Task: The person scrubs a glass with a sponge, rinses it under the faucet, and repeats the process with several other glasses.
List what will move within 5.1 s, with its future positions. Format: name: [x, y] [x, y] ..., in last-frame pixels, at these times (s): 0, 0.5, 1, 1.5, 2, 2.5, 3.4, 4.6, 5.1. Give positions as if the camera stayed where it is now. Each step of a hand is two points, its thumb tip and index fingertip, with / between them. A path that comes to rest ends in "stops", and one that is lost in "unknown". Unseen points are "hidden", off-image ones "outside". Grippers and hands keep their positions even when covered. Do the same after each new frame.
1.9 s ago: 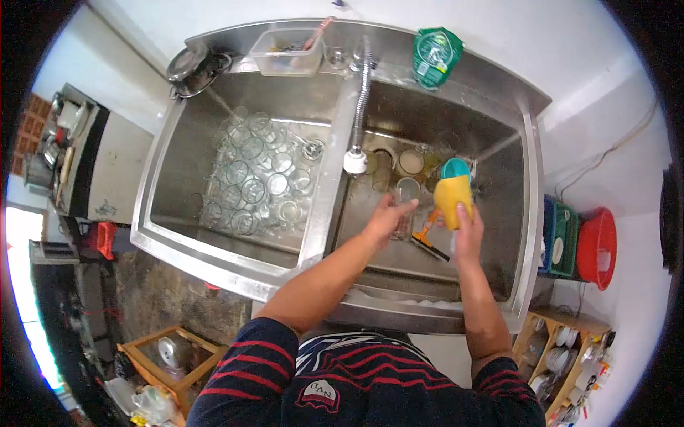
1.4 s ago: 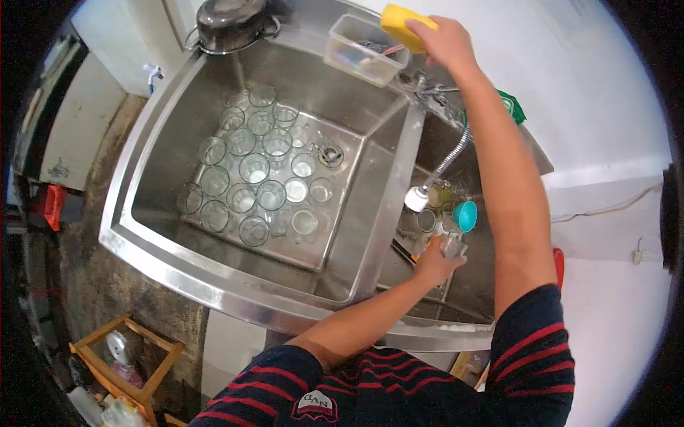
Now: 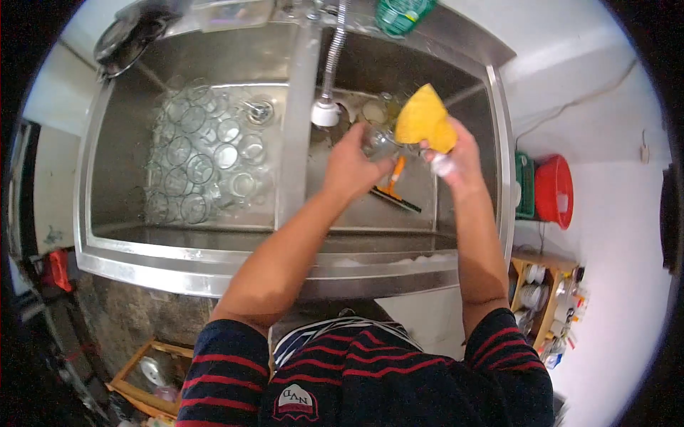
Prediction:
yellow sponge: [424, 118] [396, 164] [398, 164] [380, 182] [395, 153] [380, 162] [388, 157] [392, 156] [378, 150]
clear glass mug with handle: [378, 144] [389, 157] [384, 166] [379, 179] [392, 152] [374, 163] [389, 157] stops
left hand: [394, 160]/[369, 123] [389, 186]/[386, 147] [386, 185]/[389, 151] [382, 200]/[386, 169] [374, 117]/[377, 134] [361, 128]/[362, 140] [378, 123]/[377, 132] [383, 121]/[378, 127] [383, 121]/[382, 134]
right hand: [444, 114]/[428, 111] [403, 166]/[398, 161] [402, 165]/[407, 155] [383, 196]/[376, 185] [411, 163]/[400, 158] [388, 188]/[385, 161] [398, 170]/[382, 156] [397, 185]/[385, 162] [391, 171]/[382, 159]

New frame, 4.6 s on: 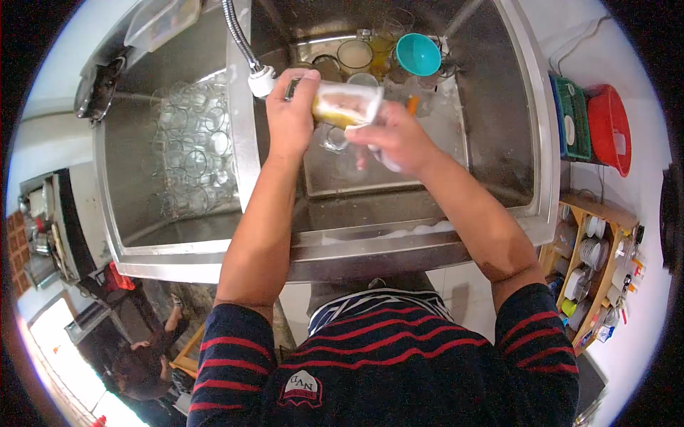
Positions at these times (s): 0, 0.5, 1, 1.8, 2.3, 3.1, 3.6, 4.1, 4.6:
yellow sponge: [336, 108] [331, 102] [329, 101] [336, 102] [340, 101] [343, 108] [341, 106] [393, 84] [381, 91]
clear glass mug with handle: [342, 104] [348, 103] [344, 100] [349, 104] [354, 98] [348, 101] [347, 104] [335, 90] [352, 96]
left hand: [315, 68]/[320, 75] [318, 68]/[329, 82] [315, 70]/[325, 85] [316, 66]/[324, 77] [319, 67]/[327, 74] [330, 69]/[322, 80] [325, 73]/[320, 85] [309, 64]/[313, 76] [326, 76]/[331, 91]
right hand: [349, 143]/[332, 116] [350, 124]/[343, 111] [341, 128]/[336, 113] [367, 125]/[349, 112] [363, 115]/[347, 103] [365, 93]/[348, 95] [344, 116]/[343, 110] [422, 62]/[398, 60] [369, 97]/[401, 77]

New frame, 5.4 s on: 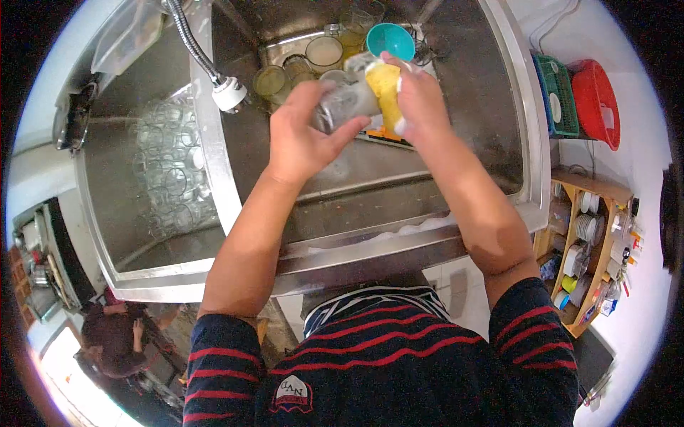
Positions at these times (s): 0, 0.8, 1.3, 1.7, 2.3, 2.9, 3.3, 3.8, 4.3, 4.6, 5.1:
yellow sponge: [386, 94] [373, 82] [347, 76] [304, 127] [372, 80] [335, 84] [368, 65] [362, 73] [347, 108] [348, 111] [331, 94]
clear glass mug with handle: [348, 101] [351, 120] [343, 116] [317, 78] [356, 135] [333, 116] [339, 118] [318, 100] [293, 98] [293, 88] [319, 86]
left hand: [358, 109]/[331, 82] [328, 89]/[374, 104] [320, 89]/[349, 85] [281, 86]/[318, 80] [338, 90]/[372, 104] [292, 80]/[341, 82] [306, 81]/[366, 109] [295, 82]/[325, 78] [296, 85]/[298, 73] [302, 86]/[293, 74] [305, 87]/[325, 74]
right hand: [389, 48]/[379, 61] [368, 61]/[366, 55] [338, 88]/[343, 59] [316, 161]/[304, 126] [347, 84]/[366, 60] [337, 108]/[330, 79] [362, 59]/[367, 44] [352, 79]/[358, 52] [348, 90]/[334, 93] [344, 100]/[330, 96] [329, 104]/[332, 78]

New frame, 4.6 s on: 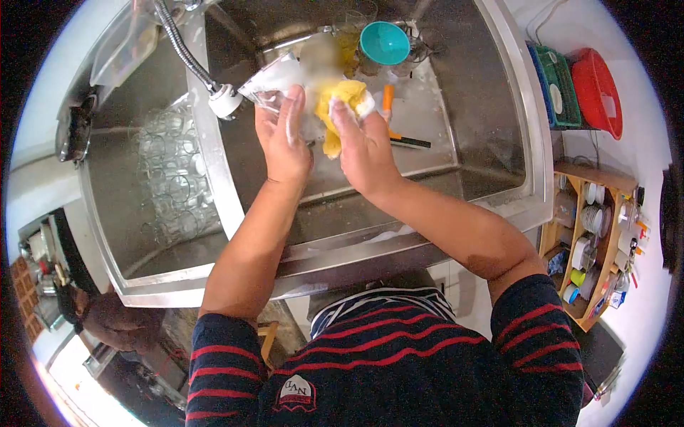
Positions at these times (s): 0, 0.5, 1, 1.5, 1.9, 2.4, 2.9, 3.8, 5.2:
yellow sponge: [341, 112] [322, 96] [356, 85] [369, 90] [366, 63] [372, 81] [355, 91] [297, 122] [342, 77]
clear glass mug with handle: [285, 92] [312, 88] [316, 93] [319, 92] [333, 106] [350, 123] [332, 148] [298, 87] [279, 91]
left hand: [294, 90]/[285, 78] [298, 91]/[318, 76] [315, 92]/[312, 84] [334, 95]/[305, 78] [328, 94]/[334, 85] [355, 120]/[345, 93] [304, 124]/[349, 139] [273, 89]/[300, 72] [253, 90]/[288, 67]
right hand: [336, 101]/[323, 98] [320, 106]/[322, 79] [356, 67]/[339, 60] [372, 58]/[358, 69] [356, 52]/[354, 49] [353, 89]/[355, 78] [370, 96]/[348, 60] [312, 130]/[296, 89] [323, 116]/[327, 66]

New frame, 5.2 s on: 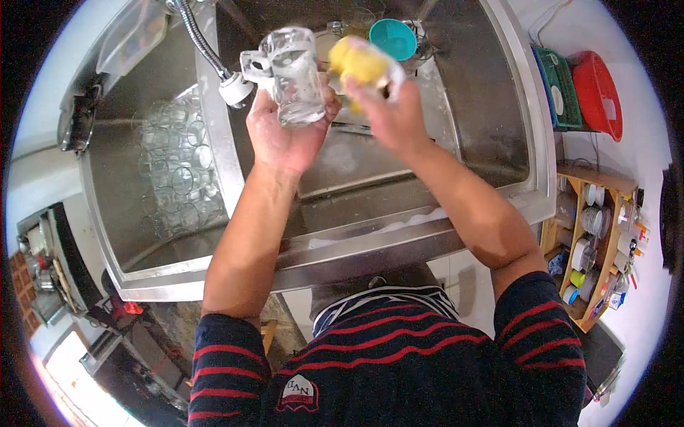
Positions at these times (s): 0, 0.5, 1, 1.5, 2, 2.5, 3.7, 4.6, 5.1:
yellow sponge: [358, 65] [336, 84] [381, 54] [389, 68] [346, 104] [301, 114] [307, 94] [308, 101] [301, 106]
clear glass mug with handle: [295, 77] [321, 87] [342, 101] [336, 98] [323, 106] [324, 111] [330, 95] [334, 100] [329, 109]
left hand: [268, 75]/[305, 53] [303, 80]/[331, 65] [312, 70]/[345, 73] [304, 82]/[330, 75] [293, 80]/[315, 83] [286, 83]/[302, 82] [291, 69]/[301, 64] [298, 72]/[307, 79] [298, 71]/[308, 83]
right hand: [338, 102]/[343, 54] [332, 103]/[333, 52] [372, 57]/[384, 32] [401, 55]/[388, 48] [367, 107]/[360, 81] [353, 161]/[359, 143] [333, 118]/[317, 100] [330, 131]/[321, 106] [320, 132]/[305, 107]

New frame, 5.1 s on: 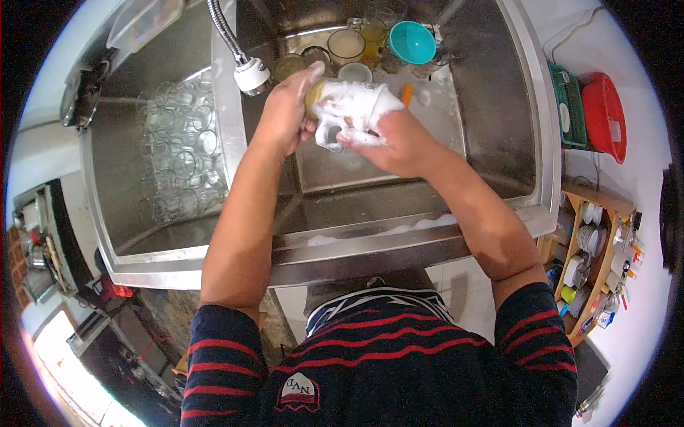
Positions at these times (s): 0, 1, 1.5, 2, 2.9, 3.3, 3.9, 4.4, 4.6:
yellow sponge: [322, 99] [363, 103] [411, 75] [415, 99] [419, 129] [413, 132] [384, 142] [421, 140] [423, 144]
clear glass mug with handle: [347, 106] [359, 95] [284, 123] [135, 215] [227, 139] [238, 146] [221, 150] hidden hidden
left hand: [321, 63]/[329, 77] [345, 71]/[339, 76] [227, 146]/[284, 124] [115, 222]/[131, 191] [234, 152]/[220, 123] [243, 158]/[228, 125] [206, 149]/[204, 139] [323, 135]/[317, 130] [322, 105]/[299, 89]
right hand: [339, 129]/[327, 101] [395, 112]/[380, 96] [431, 72]/[422, 58] [433, 98]/[427, 83] [434, 130]/[436, 117] [430, 133]/[433, 120] [399, 138]/[402, 122] [433, 129]/[420, 112] [436, 133]/[418, 115]

